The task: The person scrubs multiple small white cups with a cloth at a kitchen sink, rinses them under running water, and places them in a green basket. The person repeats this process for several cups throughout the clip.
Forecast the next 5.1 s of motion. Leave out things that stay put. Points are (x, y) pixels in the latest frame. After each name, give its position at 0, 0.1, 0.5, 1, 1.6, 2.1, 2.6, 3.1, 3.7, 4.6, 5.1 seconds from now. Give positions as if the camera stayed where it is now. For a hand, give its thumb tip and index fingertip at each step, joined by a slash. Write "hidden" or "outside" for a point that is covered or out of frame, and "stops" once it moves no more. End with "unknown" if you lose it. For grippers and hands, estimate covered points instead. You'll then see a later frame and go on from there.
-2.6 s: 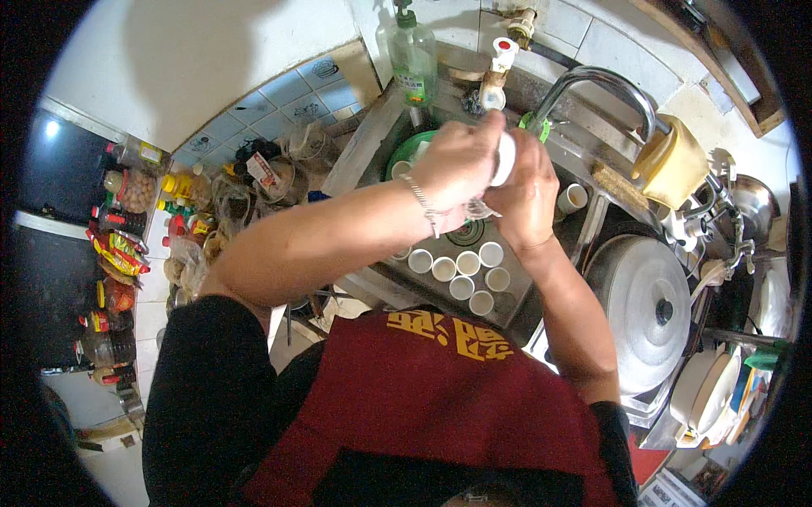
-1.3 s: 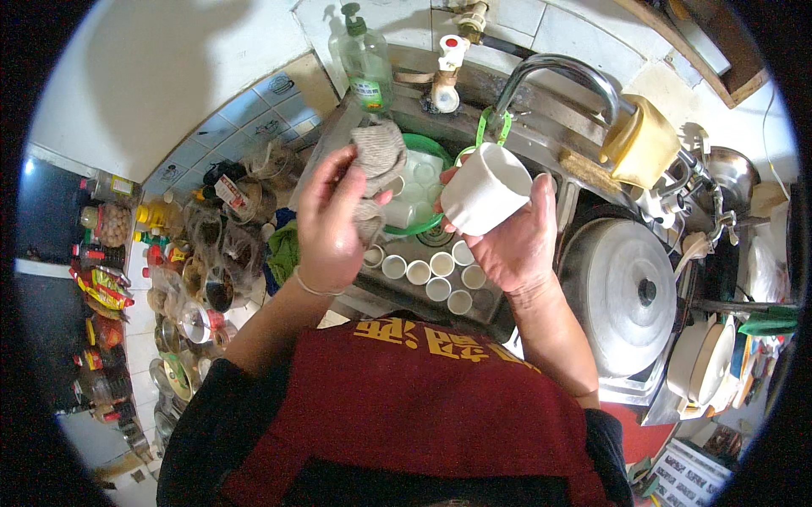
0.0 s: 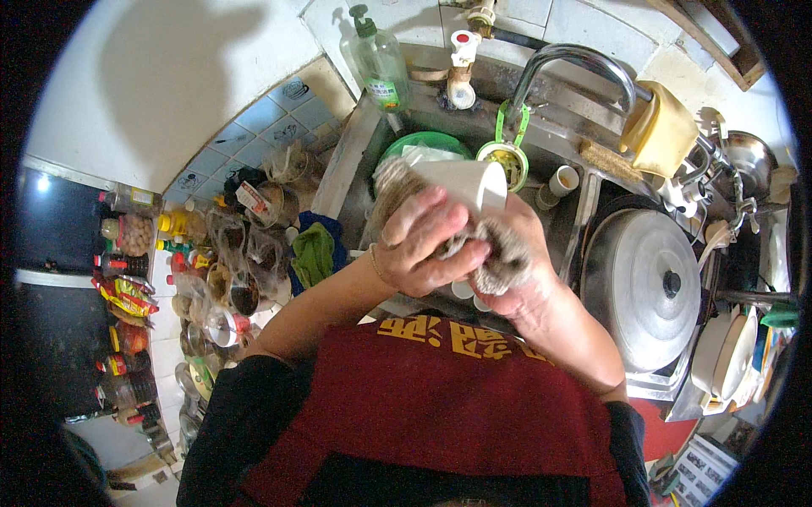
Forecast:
grey-brown dishcloth: (457, 228) (454, 229) (498, 197) (491, 135) (460, 180) (479, 141) (474, 133) (493, 126) (416, 222) (410, 232) (419, 232)
small white cup: (467, 186) (467, 190) (439, 236) (480, 205) (500, 176) (505, 216) (504, 230) (509, 191) (521, 261) (517, 266) (517, 266)
small white cup: (565, 180) (565, 180) (565, 180) (565, 180) (565, 180) (565, 180) (565, 180) (565, 180) (565, 180) (563, 162) (559, 161)
left hand: (481, 273)/(487, 233) (470, 281)/(480, 230) (472, 152)/(487, 189) (440, 111)/(473, 124) (462, 181)/(466, 165) (474, 183)/(478, 153) (479, 147)/(480, 139) (493, 130)/(505, 148) (410, 200)/(421, 207) (406, 219)/(414, 225) (412, 223)/(419, 230)
right hand: (467, 200)/(447, 191) (457, 210)/(448, 193) (433, 236)/(410, 226) (458, 198)/(444, 195) (509, 184)/(535, 145) (503, 205)/(516, 178) (509, 222)/(519, 188) (519, 182)/(532, 147) (516, 272)/(519, 274) (540, 182)/(574, 195) (543, 179)/(574, 183)

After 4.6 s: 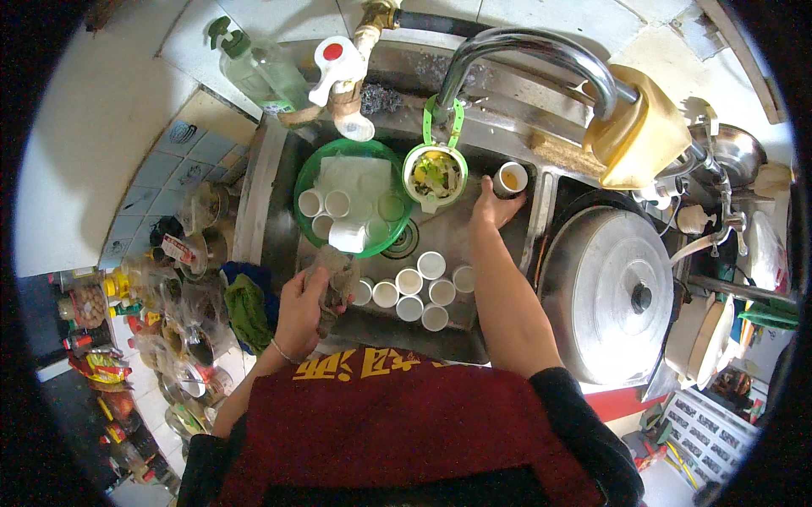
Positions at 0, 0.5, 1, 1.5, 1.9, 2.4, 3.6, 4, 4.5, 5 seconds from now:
grey-brown dishcloth: (334, 281) (344, 280) (333, 297) (320, 296) (326, 302) (379, 333) (322, 268) (302, 284) (281, 303) (261, 320)
small white cup: (510, 179) (505, 180) (449, 234) (407, 344) outside outside outside (372, 436) outside outside
left hand: (325, 269)/(338, 269) (333, 273)/(344, 275) (322, 290)/(335, 287) (302, 288)/(323, 278) (324, 323)/(312, 283) (381, 345)/(395, 314) (324, 320)/(364, 318) (316, 272)/(338, 248) (310, 318)/(327, 305) (255, 325)/(308, 352)
right hand: (486, 180)/(526, 190) (488, 177)/(525, 178) (460, 239)/(476, 214) (442, 266)/(466, 224) (434, 332)/(466, 298) (417, 318)/(418, 292) (355, 415)/(355, 375) (372, 290)/(361, 255) (337, 355)/(343, 350) (317, 449)/(310, 425)

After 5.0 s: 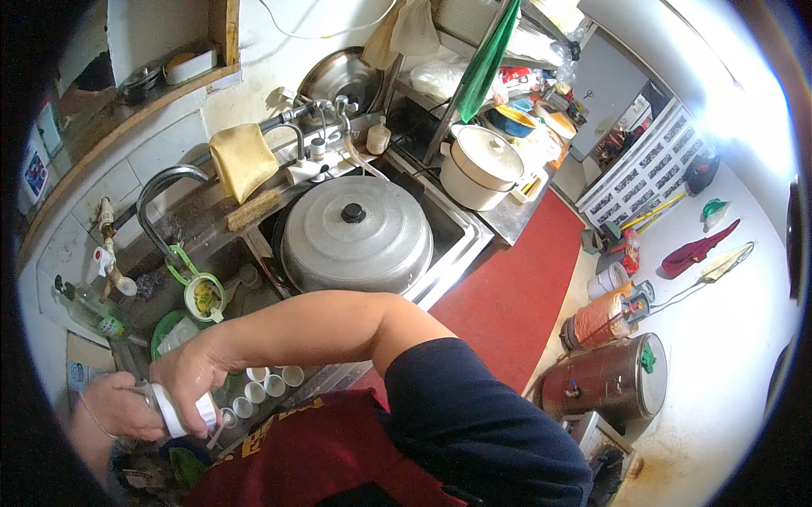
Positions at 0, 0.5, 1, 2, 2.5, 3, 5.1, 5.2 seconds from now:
grey-brown dishcloth: (146, 395) (154, 377) (166, 355) (208, 382) (188, 366) (170, 350) (137, 308) (137, 306)
small white cup: (185, 411) (184, 385) (185, 358) (217, 399) (200, 391) (183, 382) hidden hidden
left hand: (151, 409)/(178, 402) (161, 354)/(161, 339) (188, 382)/(193, 378) (191, 390)/(184, 382) (158, 335)/(162, 333) (176, 395)/(171, 388) (138, 320)/(144, 306) (149, 323)/(141, 304)
right hand: (196, 436)/(191, 430) (180, 341)/(156, 330) (208, 379)/(177, 364) (245, 402)/(209, 416) (165, 335)/(150, 325) (201, 393)/(189, 405) (169, 357)/(153, 313) (167, 355)/(151, 314)

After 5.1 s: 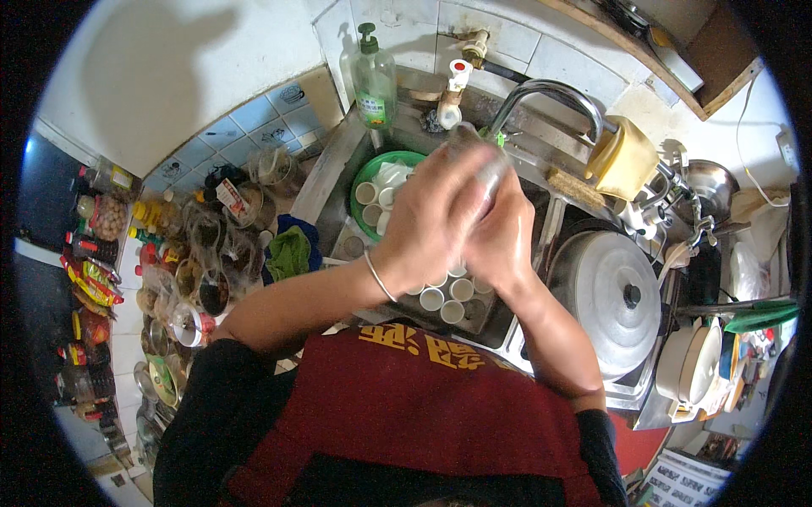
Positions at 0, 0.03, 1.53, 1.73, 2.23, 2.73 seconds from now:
grey-brown dishcloth: (475, 158) (484, 161) (487, 124) (493, 138) (449, 172) (441, 119)
small white cup: hidden hidden (504, 167) (504, 177) (484, 130) (488, 151)
left hand: (467, 170)/(480, 164) (481, 189)/(488, 164) (497, 158)/(496, 136) (497, 166)/(512, 143) (430, 117)/(469, 139) (416, 124)/(457, 115)
right hand: (441, 220)/(475, 176) (441, 217)/(472, 174) (476, 175)/(463, 187) (475, 193)/(465, 199) (525, 151)/(486, 145) (456, 193)/(461, 156)

